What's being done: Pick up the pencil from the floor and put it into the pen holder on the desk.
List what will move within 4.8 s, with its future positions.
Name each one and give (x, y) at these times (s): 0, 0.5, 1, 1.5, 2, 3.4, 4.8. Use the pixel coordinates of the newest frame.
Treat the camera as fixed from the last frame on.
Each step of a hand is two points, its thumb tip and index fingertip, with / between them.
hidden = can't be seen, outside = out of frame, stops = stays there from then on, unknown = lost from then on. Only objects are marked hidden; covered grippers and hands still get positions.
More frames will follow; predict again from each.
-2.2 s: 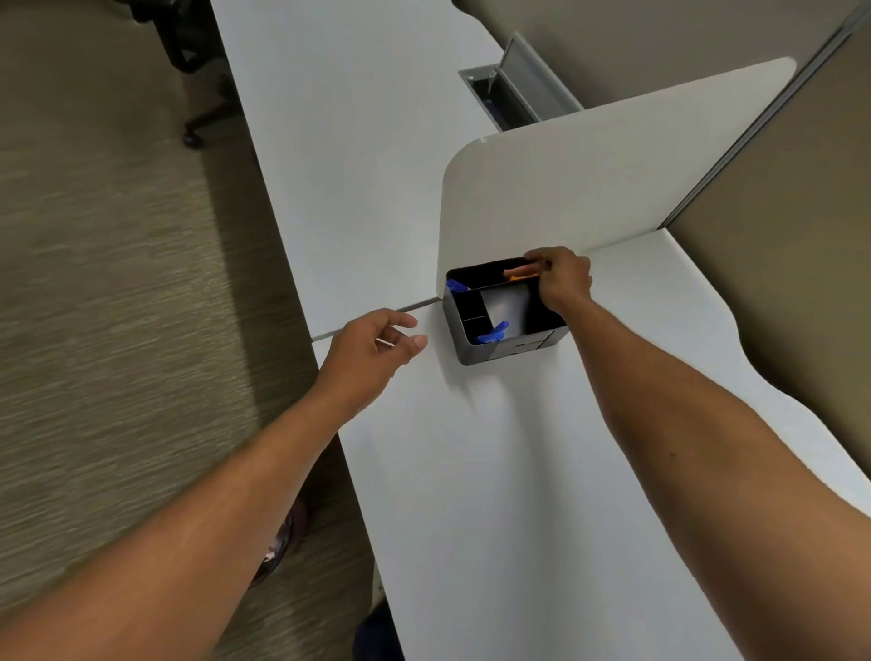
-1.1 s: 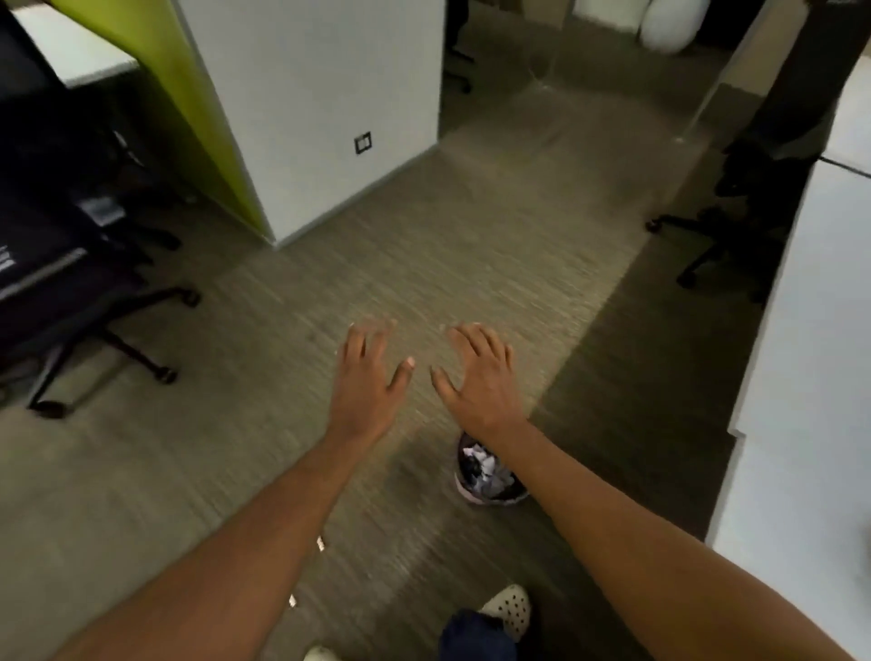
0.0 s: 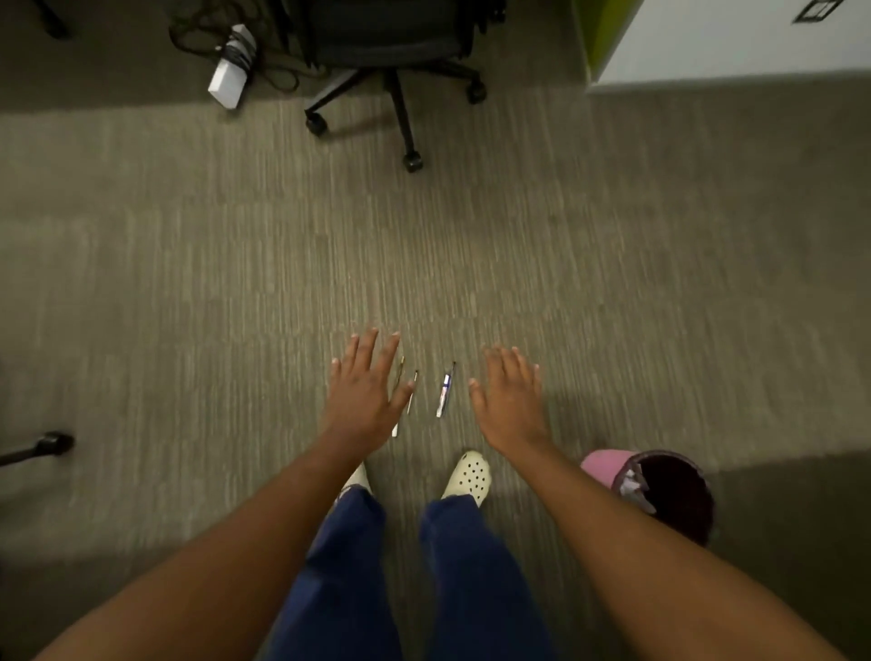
dark pencil with yellow end: (400, 373) (400, 373) (400, 373) (400, 377) (415, 379) (558, 335) hidden
striped pencil with black end: (450, 382) (450, 382) (450, 382) (444, 384) (445, 390) (548, 343) hidden
striped pencil with black end: (412, 391) (412, 391) (412, 391) (412, 391) (414, 383) (533, 352) outside
left hand: (410, 377)/(392, 331) (401, 396)/(393, 370) (396, 401)/(394, 386) (392, 381)/(390, 381) (418, 389)/(412, 390) (539, 352)/(541, 356) outside
right hand: (475, 378)/(487, 348) (445, 396)/(455, 382) (451, 398)/(453, 396) (437, 391)/(439, 399) (440, 400)/(442, 406) (527, 366)/(531, 356) unknown

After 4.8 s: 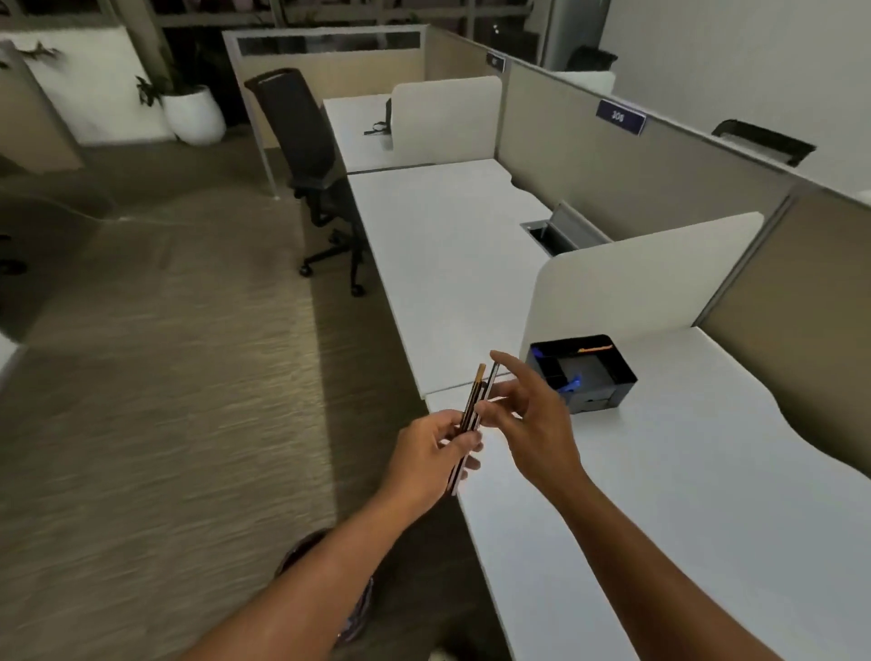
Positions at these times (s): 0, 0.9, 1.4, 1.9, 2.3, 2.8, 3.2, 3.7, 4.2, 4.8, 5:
dark pencil with yellow end: (465, 423) (515, 387) (510, 376) (531, 369) (512, 370) (495, 379) (501, 380) (533, 377) (570, 333) (566, 331) (556, 329)
striped pencil with black end: (482, 402) (575, 328) (550, 353) (566, 332) stops
striped pencil with black end: (468, 433) (515, 399) (511, 387) (532, 379) (570, 332) (564, 340) (552, 354) hidden hidden hidden hidden
left hand: (474, 433)/(479, 423) (521, 396)/(523, 392) (516, 386)/(518, 380) (536, 384)/(538, 378) (517, 385)/(519, 380) (499, 391)/(499, 391) (504, 393)/(503, 392) (532, 400)/(530, 395) (516, 397)/(501, 382) (496, 381)/(481, 370) (473, 372)/(460, 361)
right hand: (480, 401)/(488, 353) (581, 315)/(584, 297) (556, 353)/(548, 336) (531, 365)/(532, 357) (575, 321)/(581, 303) (572, 331)/(567, 312) (554, 349)/(544, 344) (530, 374)/(535, 354) (571, 330)/(576, 328) (548, 332)/(567, 330) (514, 337)/(523, 341)

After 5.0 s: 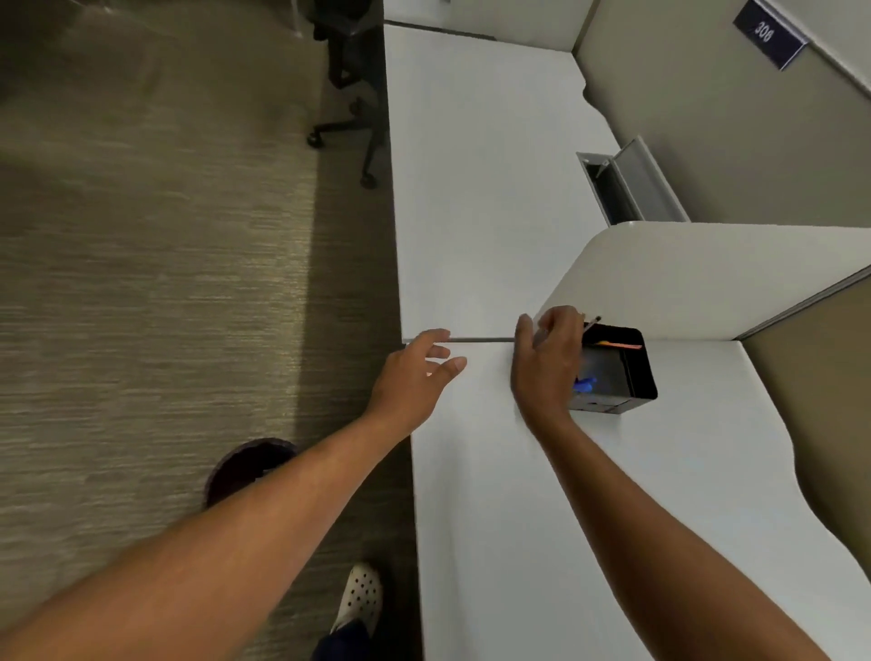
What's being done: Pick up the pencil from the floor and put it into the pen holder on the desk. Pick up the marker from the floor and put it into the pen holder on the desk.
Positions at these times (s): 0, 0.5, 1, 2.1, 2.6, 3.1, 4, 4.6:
marker with black cap: (393, 467) (393, 467) (393, 467) (393, 467) (393, 467) outside outside outside
left hand: (462, 353)/(450, 330) (28, 451)/outside outside outside outside outside outside outside
right hand: (529, 319)/(539, 329) (76, 455)/(70, 403) outside outside outside outside outside outside

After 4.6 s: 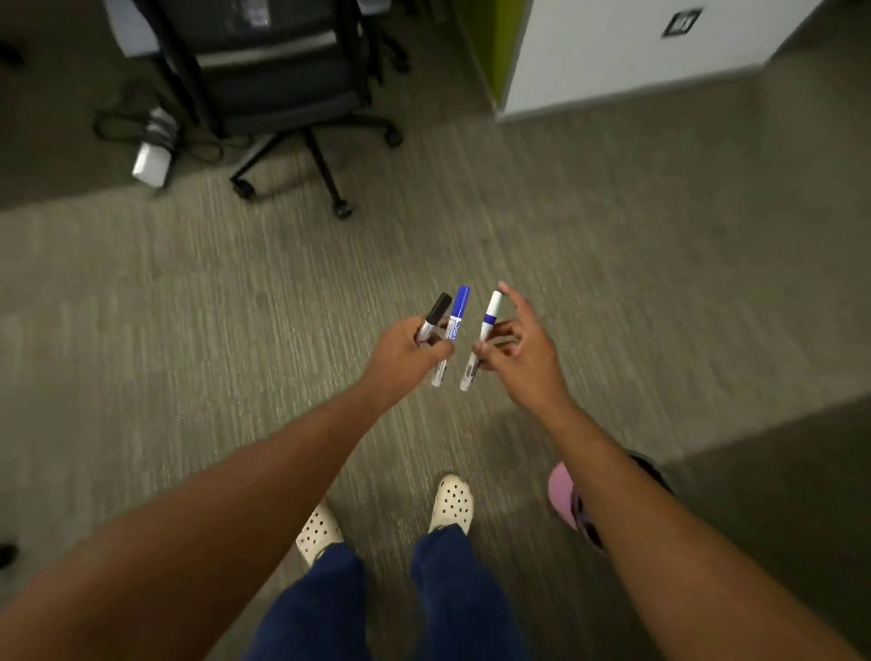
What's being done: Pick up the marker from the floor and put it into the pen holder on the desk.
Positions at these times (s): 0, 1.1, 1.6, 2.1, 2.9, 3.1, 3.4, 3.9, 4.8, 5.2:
marker with blue cap: (450, 335) outside hidden outside outside outside outside outside outside outside
marker with black cap: (427, 328) outside hidden outside outside outside outside outside outside outside
left hand: (449, 346)/(436, 353) outside unknown

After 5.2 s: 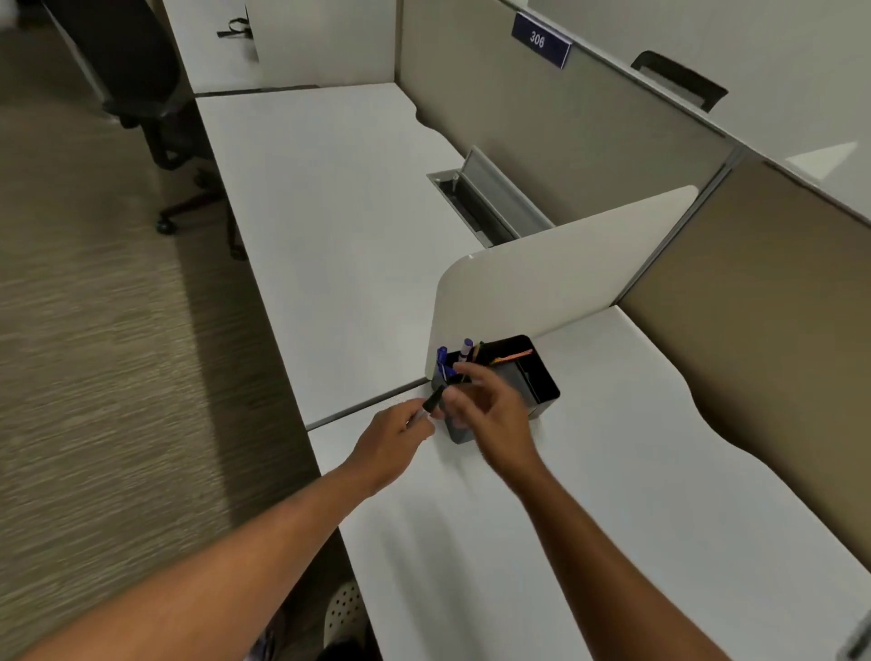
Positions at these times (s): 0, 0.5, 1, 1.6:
marker with black cap: (423, 412) (472, 336) (460, 338) (457, 350)
left hand: (430, 418)/(440, 422) (425, 433)/(411, 385) (397, 433)/(385, 389) (421, 431)/(410, 384)
right hand: (448, 389)/(451, 368) (488, 322)/(493, 303) (468, 324)/(464, 310) (467, 332)/(462, 321)

